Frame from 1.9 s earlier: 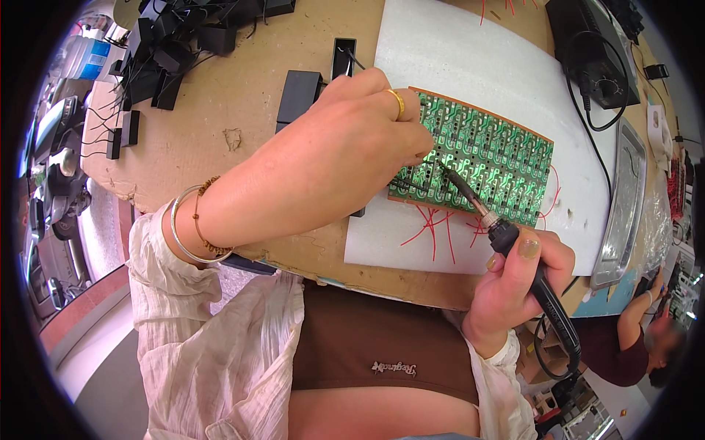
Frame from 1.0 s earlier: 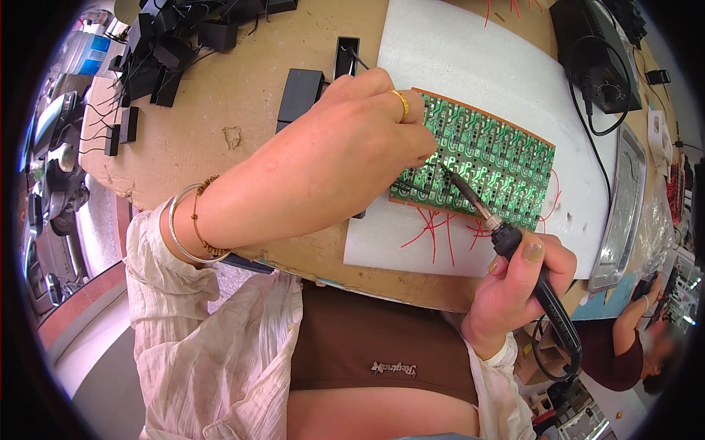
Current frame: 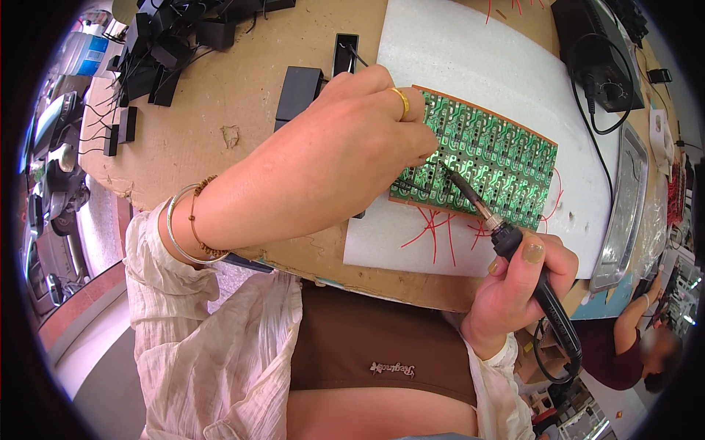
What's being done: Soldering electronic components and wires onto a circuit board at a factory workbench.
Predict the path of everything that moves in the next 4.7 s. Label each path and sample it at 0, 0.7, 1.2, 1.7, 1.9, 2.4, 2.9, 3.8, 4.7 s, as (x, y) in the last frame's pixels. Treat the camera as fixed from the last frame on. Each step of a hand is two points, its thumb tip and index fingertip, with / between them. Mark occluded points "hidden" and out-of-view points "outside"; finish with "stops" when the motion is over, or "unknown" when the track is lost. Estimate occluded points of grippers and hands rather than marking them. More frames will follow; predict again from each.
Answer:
soldering iron: (508, 239) (509, 240) (516, 243) (508, 239) (508, 238) (510, 240) (510, 238) (529, 251) (541, 251)
right hand: (519, 249)/(526, 245) (522, 249)/(528, 245) (529, 252)/(533, 246) (524, 247)/(529, 243) (524, 249)/(528, 244) (528, 248)/(530, 243) (527, 246)/(530, 244) (550, 269)/(551, 251) (545, 274)/(556, 253)

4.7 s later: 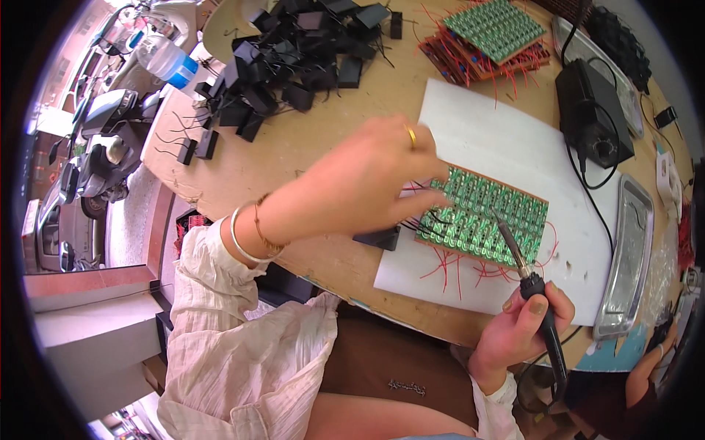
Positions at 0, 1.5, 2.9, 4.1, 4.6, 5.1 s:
soldering iron: (532, 286) (532, 278) (533, 269) (503, 281) stops
left hand: (432, 196)/(439, 181) (401, 82)/(406, 55) (417, 224)/(431, 211) (424, 217)/(433, 212) stops
right hand: (534, 302)/(547, 289) (533, 290)/(547, 277) (545, 284)/(553, 265) (499, 298)/(518, 280) (501, 302)/(518, 282) (504, 296)/(522, 276)

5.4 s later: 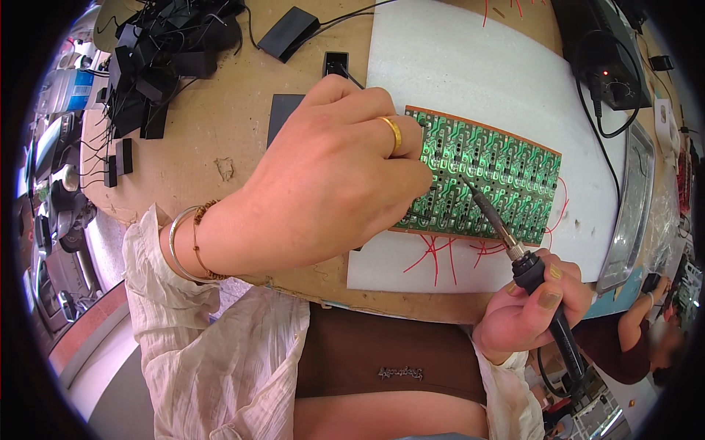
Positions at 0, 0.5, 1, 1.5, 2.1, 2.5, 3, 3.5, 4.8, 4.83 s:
soldering iron: (529, 271) (531, 270) (527, 266) (519, 249) (521, 243) (520, 239) (549, 246) (581, 259) (627, 252) (629, 251)
black plastic box with two wires: (289, 34) (289, 34) (289, 34) (289, 34) (297, 38) (303, 41) (205, 117) hidden hidden hidden
left hand: (397, 189)/(409, 184) (399, 191)/(410, 185) (403, 195)/(408, 186) (419, 125)/(417, 90) (363, 39)/(355, 23) outside outside/(239, 5) (225, 20)/(204, 22) (335, 16)/outside (351, 35)/(367, 15)
right hand: (540, 294)/(558, 266) (538, 293)/(558, 264) (533, 283)/(544, 264) (521, 259)/(529, 255) (524, 252)/(526, 246) (525, 247)/(524, 240) (516, 247)/(550, 260) (586, 235)/(599, 239) (644, 285)/(636, 247) (645, 286)/(638, 246)

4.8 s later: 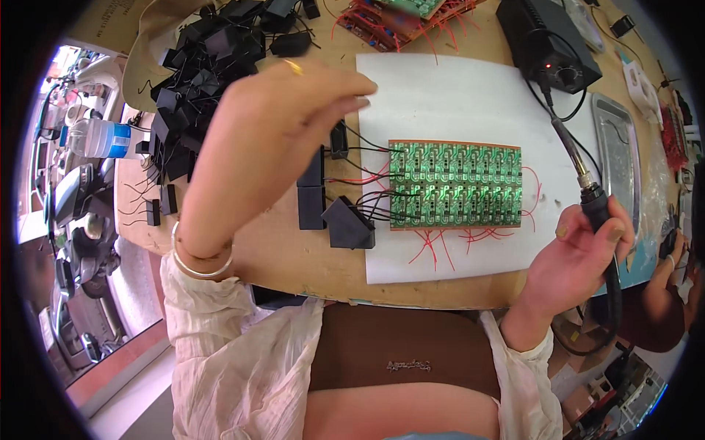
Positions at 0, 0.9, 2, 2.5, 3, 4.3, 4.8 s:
soldering iron: (595, 205) (515, 227) (487, 232) (488, 233) (490, 234) (511, 231) (514, 232)
left hand: (341, 105)/(347, 89) (397, 187)/(405, 176) stops
right hand: (618, 228)/(605, 199) (508, 261)/(536, 226) (481, 251)/(501, 226) (483, 253)/(502, 226) (486, 254)/(503, 227) (514, 249)/(535, 222) (516, 249)/(535, 227)

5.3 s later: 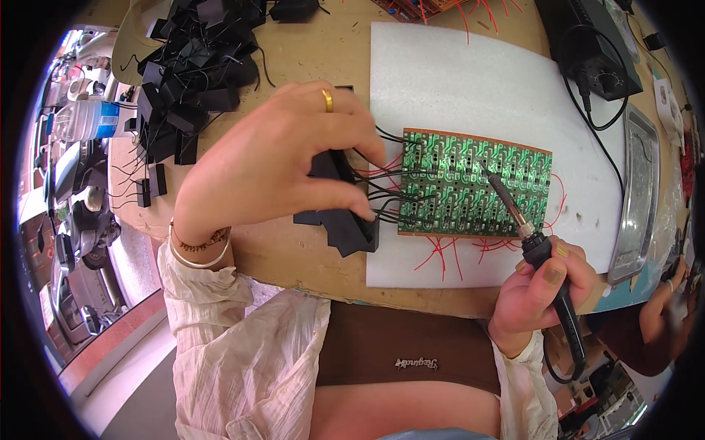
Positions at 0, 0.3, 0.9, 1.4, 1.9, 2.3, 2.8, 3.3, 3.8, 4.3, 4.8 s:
soldering iron: (538, 250) (539, 247) (522, 227) (506, 215) (507, 215) (508, 216) (513, 218) (524, 222) (531, 232) (535, 236) (547, 237)
left hand: (357, 194)/(365, 165) (382, 177)/(397, 156) (409, 148)/(406, 138) (410, 149)/(407, 139) (409, 147)/(410, 140) (409, 146)/(411, 139) (409, 146)/(412, 139) (409, 148)/(411, 140) (410, 142)/(405, 124) (236, 64)/(228, 43) (402, 78)/(409, 66)
right hand: (542, 271)/(559, 248) (544, 269)/(559, 245) (519, 245)/(542, 226) (499, 232)/(521, 215) (501, 231)/(522, 216) (504, 233)/(523, 218) (510, 238)/(530, 219) (523, 241)/(543, 222) (540, 249)/(550, 231) (544, 252)/(551, 236) (554, 254)/(566, 237)

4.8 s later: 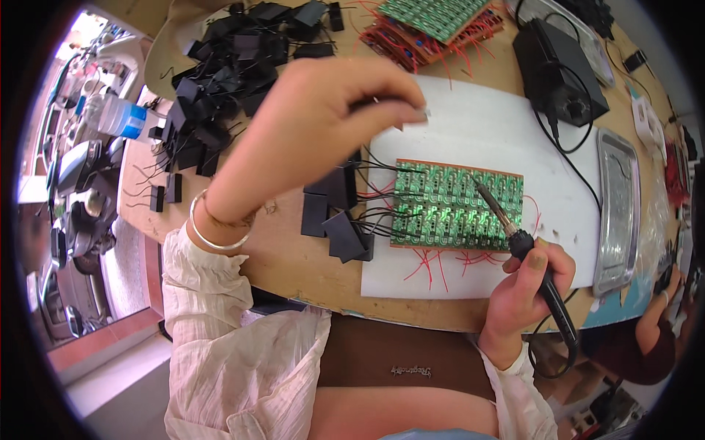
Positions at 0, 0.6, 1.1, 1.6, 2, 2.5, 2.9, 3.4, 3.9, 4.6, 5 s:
soldering iron: (521, 244) (519, 259) (519, 265) (499, 259) (492, 258) (493, 259) (493, 258) (492, 257) (492, 257) (494, 260) (501, 260)
left hand: (396, 115)/(402, 107) (403, 203)/(420, 193) (403, 203)/(412, 198) (407, 200)/(415, 197) (408, 200)/(415, 197) (409, 198)/(416, 192) stops
right hand: (528, 257)/(539, 244) (520, 274)/(538, 254) (514, 286)/(535, 264) (489, 280)/(513, 257) (486, 274)/(505, 255) (490, 276)/(506, 255) (491, 274)/(506, 255) (488, 274)/(506, 253) (486, 274)/(504, 253) (488, 276)/(503, 257) (497, 278)/(515, 257)

